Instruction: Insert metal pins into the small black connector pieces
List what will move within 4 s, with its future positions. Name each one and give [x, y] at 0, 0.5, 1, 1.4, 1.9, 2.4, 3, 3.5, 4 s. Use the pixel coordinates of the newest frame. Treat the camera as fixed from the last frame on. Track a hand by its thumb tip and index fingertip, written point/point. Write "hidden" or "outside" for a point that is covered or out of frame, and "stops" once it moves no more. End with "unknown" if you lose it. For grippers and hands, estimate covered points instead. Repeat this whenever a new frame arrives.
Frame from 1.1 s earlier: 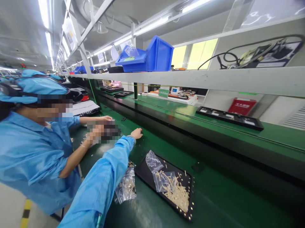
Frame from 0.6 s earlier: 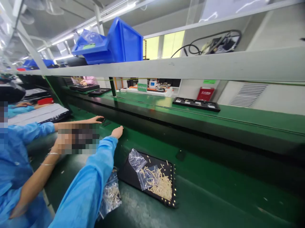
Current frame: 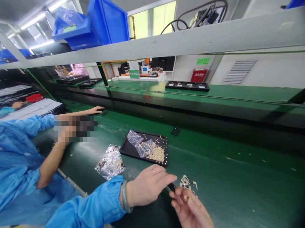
small black plastic connector piece: [172, 187] [174, 183] [164, 176] [164, 181] [164, 181] [164, 181] [165, 182] [164, 178] [163, 178]
small gold metal pin: [185, 198] [185, 195] [172, 191] [166, 193] [165, 194] [165, 194] [166, 195] [167, 192] [167, 191]
left hand: [166, 184]/[178, 179] [171, 177]/[169, 173] [165, 168]/[166, 167] [168, 175]/[165, 171] [169, 177]/[164, 172] [169, 177]/[165, 171] [169, 175]/[167, 173] [164, 166]/[164, 170] [160, 166]/[161, 170]
right hand: [188, 197]/[185, 195] [188, 194]/[185, 203] [175, 192]/[174, 202] [169, 193]/[169, 205] [168, 193]/[168, 204] [168, 194]/[168, 205] [167, 195]/[167, 204] [170, 193]/[168, 201] [170, 195]/[168, 197]

